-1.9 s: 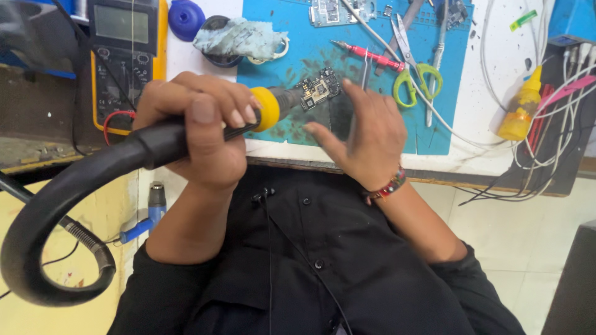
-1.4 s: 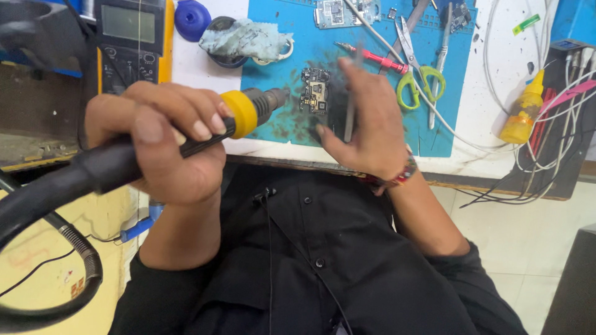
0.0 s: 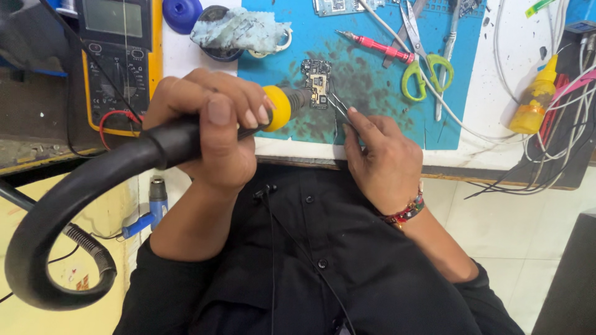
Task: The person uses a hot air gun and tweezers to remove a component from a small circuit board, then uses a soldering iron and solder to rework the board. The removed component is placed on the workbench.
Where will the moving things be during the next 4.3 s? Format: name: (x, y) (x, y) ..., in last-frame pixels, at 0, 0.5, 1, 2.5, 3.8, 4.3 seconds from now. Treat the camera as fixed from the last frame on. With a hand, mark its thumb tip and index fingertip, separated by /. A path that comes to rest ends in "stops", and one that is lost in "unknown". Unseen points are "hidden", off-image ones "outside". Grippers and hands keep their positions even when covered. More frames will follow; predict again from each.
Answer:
black and yellow hot air gun: (237, 121) (261, 62) (286, 32) (284, 25) (262, 4) (287, 21)
metal tweezers: (346, 114) (346, 116) (345, 115) (364, 113) (356, 102) (352, 103)
small black circuit board: (317, 84) (317, 84) (317, 84) (317, 84) (336, 72) (333, 81)
left hand: (221, 102)/(217, 105) (298, 18)/(280, 41) outside/(319, 24) outside/(308, 8) outside/(305, 22) outside/(314, 17)
right hand: (348, 130)/(350, 111) (346, 130)/(351, 115) (348, 130)/(351, 118) (342, 120)/(364, 108) (362, 118)/(363, 101) (359, 117)/(358, 102)

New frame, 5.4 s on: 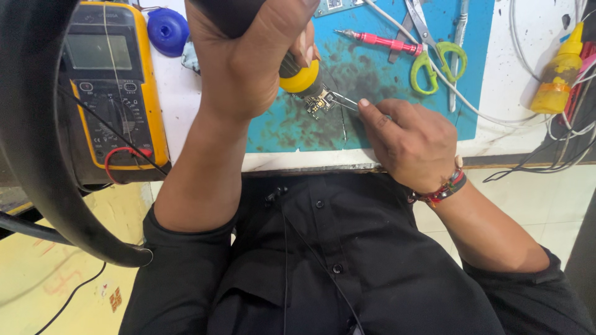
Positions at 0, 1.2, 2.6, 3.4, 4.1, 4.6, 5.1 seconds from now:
black and yellow hot air gun: (265, 42) (272, 42) (279, 41) (275, 38) (269, 36) (266, 36) (252, 43)
left hand: outside/(308, 22) (343, 26)/(320, 56) (349, 22)/(329, 50) (343, 15)/(322, 51) (335, 14)/(327, 43) (332, 12)/(327, 38) (318, 17)/(314, 43)
right hand: (370, 121)/(359, 103) (371, 121)/(358, 100) (369, 125)/(358, 100) (370, 126)/(360, 99) (369, 124)/(361, 99) (367, 122)/(362, 98) (374, 123)/(375, 101)

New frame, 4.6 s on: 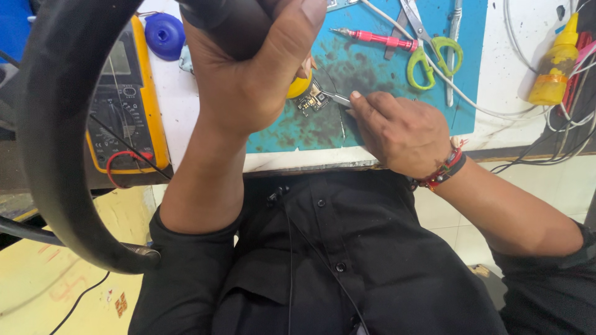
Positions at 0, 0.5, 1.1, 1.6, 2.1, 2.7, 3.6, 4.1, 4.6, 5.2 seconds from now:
black and yellow hot air gun: (248, 37) (234, 44) (233, 43) (241, 43) (219, 80) (229, 163) (254, 179) (257, 185) (256, 187) (236, 196)
metal tweezers: (346, 101) (356, 101) (342, 115) (340, 111) (343, 111) (337, 110) (340, 106) (340, 107) (348, 104) (348, 106)
left hand: (310, 12)/(307, 37) (297, 17)/(294, 43) (292, 19)/(292, 46) (298, 17)/(293, 52) (263, 43)/(257, 67) (251, 133)/(246, 148) (278, 156)/(269, 168) (283, 163)/(274, 174) (283, 164)/(272, 175) (258, 182)/(250, 189)
right hand: (359, 120)/(352, 96) (366, 121)/(365, 98) (352, 127)/(349, 115) (350, 125)/(349, 112) (351, 128)/(351, 108) (349, 125)/(344, 109) (352, 123)/(348, 105) (353, 123)/(347, 108) (354, 118)/(355, 99) (349, 118)/(356, 98)

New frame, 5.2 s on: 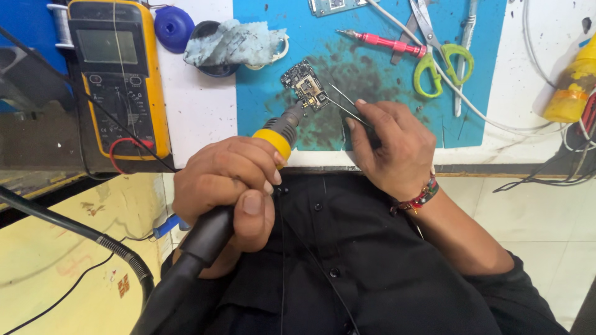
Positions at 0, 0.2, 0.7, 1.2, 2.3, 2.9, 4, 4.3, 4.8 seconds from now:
black and yellow hot air gun: (233, 200) (239, 186) (244, 180) (243, 181) (242, 183) (244, 183) (236, 184) (220, 185) (219, 179)
left hand: (256, 187)/(247, 193) (257, 176)/(248, 182) (264, 171)/(252, 181) (267, 169)/(255, 181) (262, 170)/(258, 182) (267, 169)/(260, 180) (259, 174)/(253, 183) (237, 177)/(232, 180) (237, 170)/(233, 175)
right hand: (353, 122)/(360, 102) (355, 123)/(360, 103) (355, 127)/(356, 107) (354, 126)/(353, 106) (350, 124)/(352, 110) (351, 123)/(352, 110) (356, 121)/(362, 112) (354, 123)/(358, 114) (352, 123)/(355, 110)

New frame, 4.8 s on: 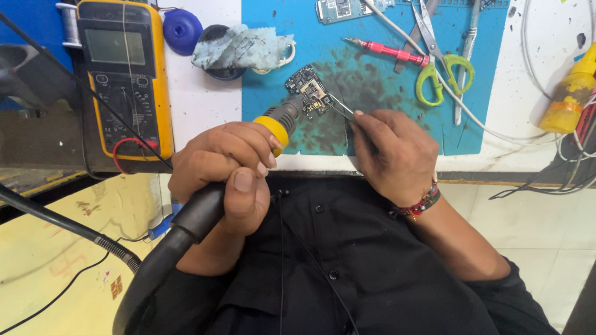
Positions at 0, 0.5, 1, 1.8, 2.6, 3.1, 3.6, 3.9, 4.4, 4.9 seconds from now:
black and yellow hot air gun: (228, 179) (228, 179) (234, 177) (240, 179) (243, 182) (242, 181) (243, 181) (243, 182) (244, 182) (232, 189)
metal tweezers: (349, 114) (344, 108) (343, 110) (341, 108) (343, 109) (342, 107) (344, 108) (345, 107) (352, 97) (405, 94)
small metal shield frame: (312, 91) (313, 89) (313, 88) (312, 87) (313, 87) (312, 87) (312, 85) (313, 84) (329, 78) (388, 73)
left hand: (246, 170)/(241, 175) (246, 170)/(241, 175) (250, 168)/(244, 173) (258, 170)/(252, 177) (264, 172)/(257, 178) (265, 170)/(258, 178) (266, 169)/(260, 177) (268, 170)/(261, 178) (266, 171)/(260, 178) (248, 184)/(241, 181)
right hand: (356, 127)/(359, 114) (354, 123)/(352, 112) (354, 125)/(352, 114) (351, 123)/(353, 112) (351, 122)/(353, 113) (350, 121)/(353, 111) (352, 120)/(353, 110) (352, 119)/(353, 110) (361, 112)/(362, 102) (409, 109)/(417, 103)

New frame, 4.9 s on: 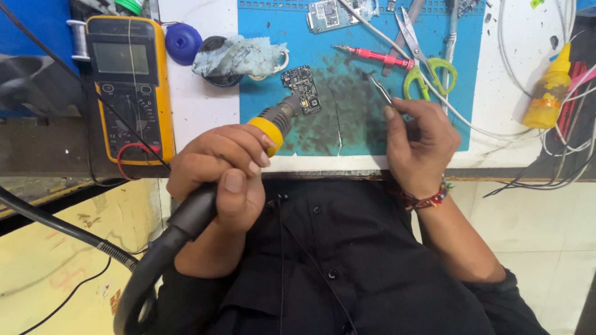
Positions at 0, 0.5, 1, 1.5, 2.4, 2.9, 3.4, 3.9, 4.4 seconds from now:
black and yellow hot air gun: (223, 179) (219, 178) (233, 185) (227, 173) (231, 170) (90, 132) outside outside (14, 103)
metal tweezers: (386, 96) (426, 97) (407, 109) (403, 106) stops
small metal shield frame: (368, 76) (365, 98) stops
left hand: (238, 173)/(232, 173) (224, 162)/(222, 162) (236, 162)/(232, 166) (212, 151)/(213, 153) (219, 157)/(228, 154) outside outside/(45, 131) outside/(25, 162) (13, 165)/(71, 139)
right hand: (391, 110)/(398, 103) (425, 109)/(435, 106) (406, 117)/(418, 109) (404, 118)/(417, 110) (401, 119)/(414, 109) (405, 113)/(418, 103) (404, 116)/(417, 107) stops

